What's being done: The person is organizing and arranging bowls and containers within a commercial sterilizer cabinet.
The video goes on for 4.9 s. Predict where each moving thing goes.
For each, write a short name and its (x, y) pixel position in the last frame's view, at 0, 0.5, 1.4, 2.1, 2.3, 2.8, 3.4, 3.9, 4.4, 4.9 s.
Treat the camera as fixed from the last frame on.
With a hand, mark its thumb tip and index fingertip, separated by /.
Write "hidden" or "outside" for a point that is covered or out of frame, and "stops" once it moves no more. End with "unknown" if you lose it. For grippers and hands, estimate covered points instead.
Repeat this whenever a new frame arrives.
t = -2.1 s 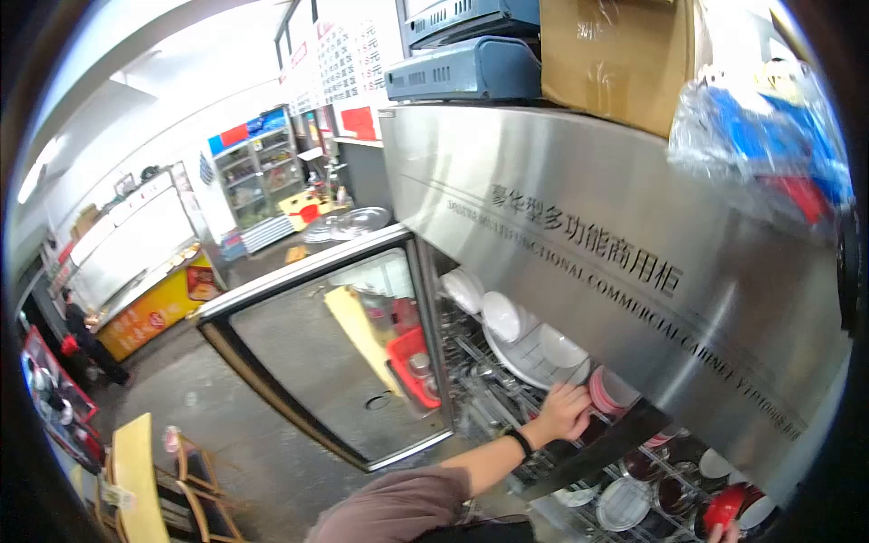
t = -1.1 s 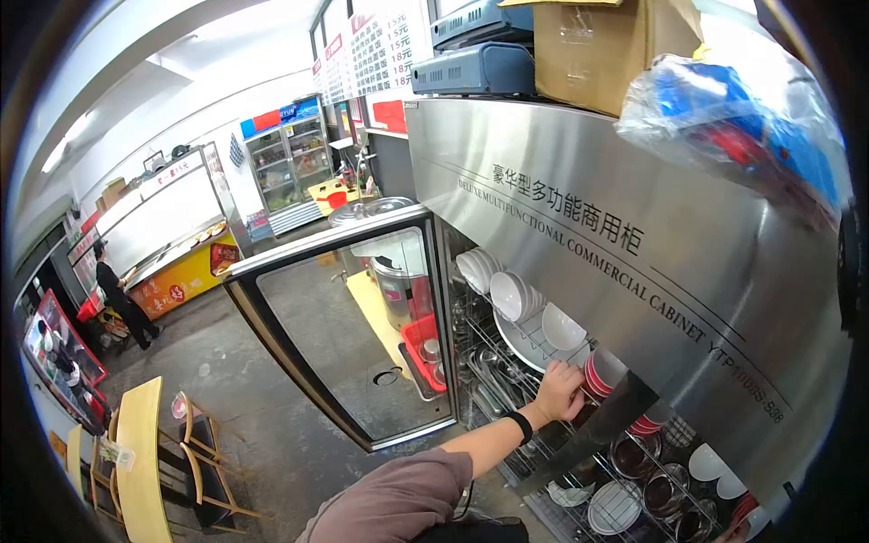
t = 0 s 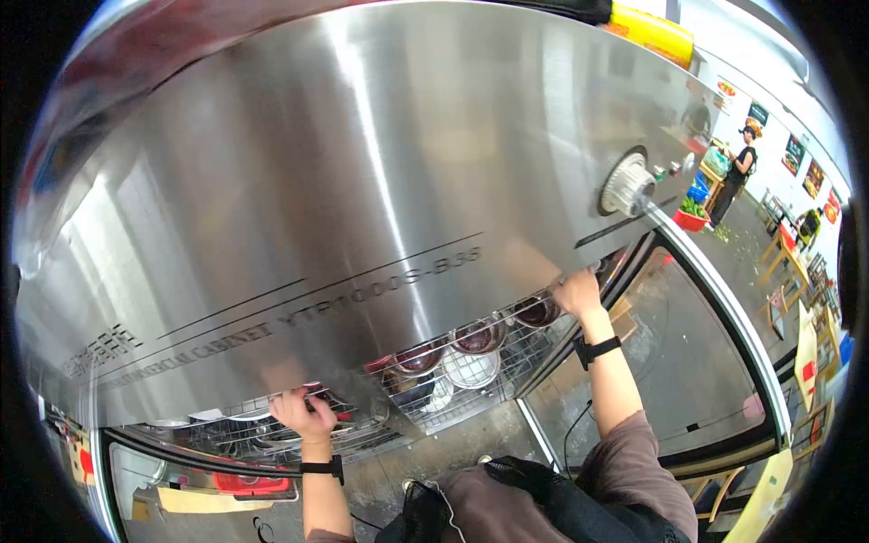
red bowl with white inside: hidden hidden (379, 358) (449, 334) (509, 305) (524, 288) hidden hidden hidden (526, 277)
left hand: (312, 399)/(307, 390) (313, 397)/(308, 396) (315, 401)/(308, 394) (316, 399)/(309, 393) (313, 395)/(309, 393) (313, 396)/(308, 397) (313, 398)/(307, 395) (416, 396)/(408, 373) (394, 357)/(384, 353) (391, 348)/(386, 341)
right hand: (551, 273)/(560, 272) (571, 278)/(580, 275) (388, 362)/(382, 352) (454, 342)/(456, 332) (505, 327)/(511, 317) (516, 285)/(519, 279) (500, 292)/(501, 279) (500, 293)/(501, 276) (505, 298)/(508, 288) (505, 298)/(509, 291)

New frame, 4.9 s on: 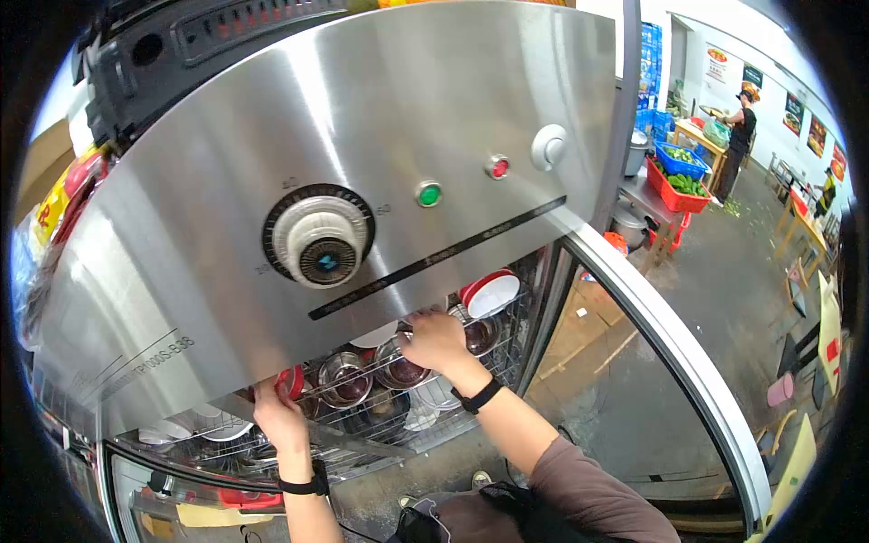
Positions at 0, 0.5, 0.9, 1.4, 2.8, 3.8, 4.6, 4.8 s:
red bowl with white inside: (282, 384) (382, 354) (432, 314) (430, 305) hidden hidden hidden hidden
red bowl with white inside: hidden (283, 385) (283, 385) (283, 385) (276, 388) (372, 358) (439, 302) (435, 302)
left hand: (279, 386)/(275, 380) (379, 399)/(386, 386) (419, 351)/(428, 344) (420, 344)/(426, 334) (302, 399)/(300, 394) (357, 387)/(359, 372) (424, 343)/(437, 326) (422, 344)/(433, 327)
right hand: (401, 335)/(414, 324) (411, 336)/(416, 329) (468, 341)/(468, 326) (435, 348)/(441, 338) (387, 332)/(404, 304) (413, 328)/(422, 318) (456, 349)/(447, 326) (445, 346)/(443, 335)

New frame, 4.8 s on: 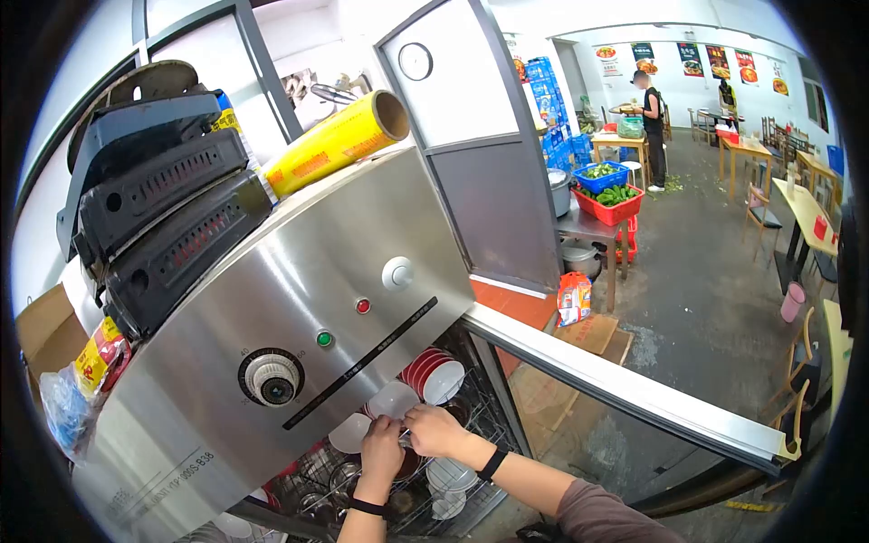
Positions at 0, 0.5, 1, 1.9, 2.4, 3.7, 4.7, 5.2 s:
left hand: (395, 437)/(400, 422) (373, 496)/(379, 483) outside outside/(337, 542) outside outside/(260, 531) outside/(261, 535) (272, 539)/(255, 532)
right hand: (414, 434)/(410, 425) (397, 435)/(392, 423) (374, 430)/(378, 411) (365, 431)/(375, 414) (376, 419)/(370, 404) (302, 446)/(299, 437) (392, 441)/(394, 435) (383, 433)/(386, 422)

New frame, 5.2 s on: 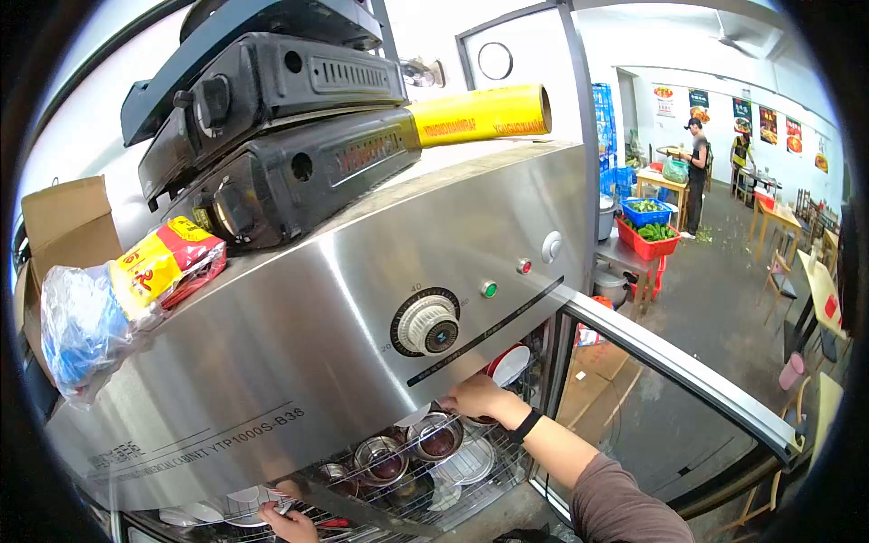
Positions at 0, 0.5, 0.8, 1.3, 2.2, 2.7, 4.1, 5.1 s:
right hand: (443, 408)/(445, 398) (437, 406)/(436, 391) (437, 401)/(438, 388) (401, 417)/(401, 400) (347, 408)/(346, 393) (397, 436)/(399, 425) (440, 407)/(440, 390) (330, 473)/(331, 461)

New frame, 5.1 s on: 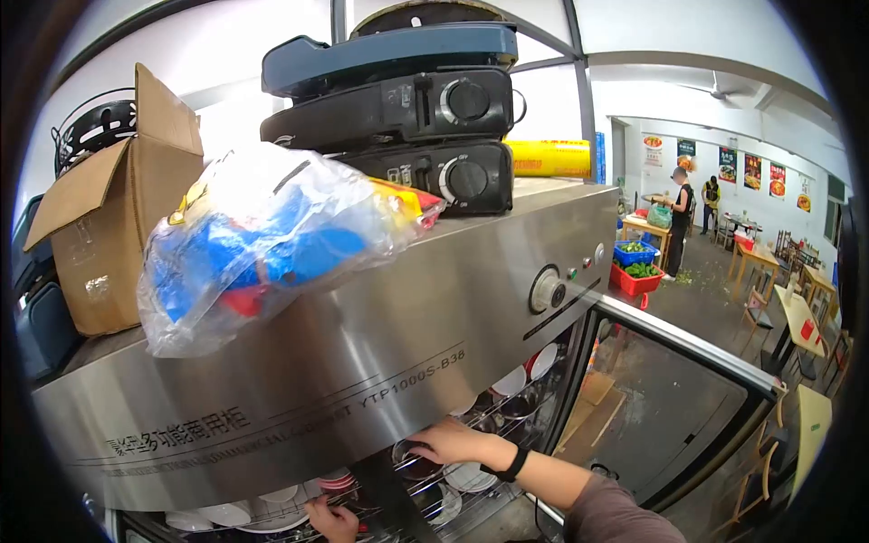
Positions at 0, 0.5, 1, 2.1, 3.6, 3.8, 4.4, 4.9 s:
right hand: (410, 450)/(408, 440) (389, 460)/(385, 453) (414, 416)/(411, 403) (476, 410)/(474, 402) (490, 398)/(484, 378) (488, 397)/(487, 374) (488, 383)/(492, 378) (387, 424)/(387, 416)

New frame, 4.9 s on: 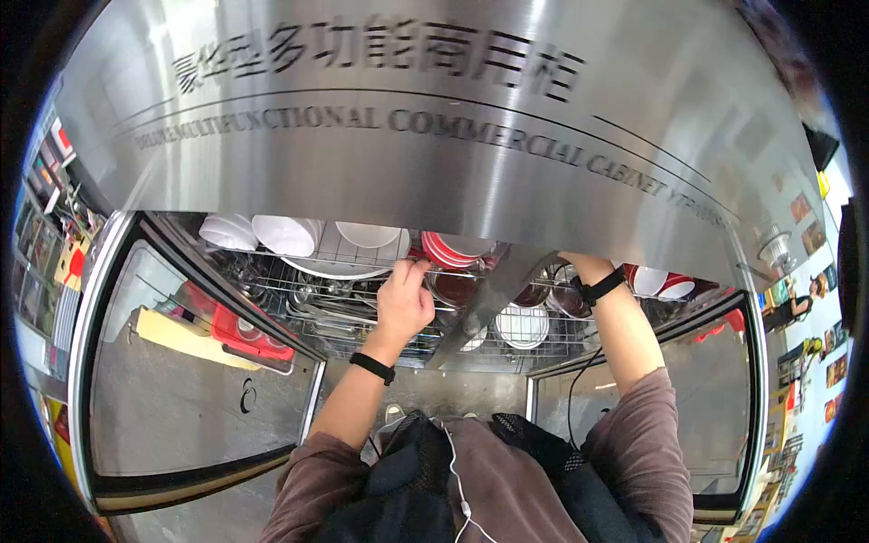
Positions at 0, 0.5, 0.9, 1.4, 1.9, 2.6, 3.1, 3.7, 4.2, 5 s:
red bowl with white inside: hidden hidden (633, 280) (662, 284) (646, 286) (648, 285) (649, 285) (649, 285) hidden hidden
right hand: (540, 230)/(543, 222) (555, 224)/(560, 217) (624, 286)/(631, 279) (648, 295)/(652, 296) (633, 294)/(636, 290) (635, 292)/(646, 284) (544, 228)/(550, 219) (573, 243)/(582, 233) (652, 305)/(659, 301) (647, 293)/(650, 293)

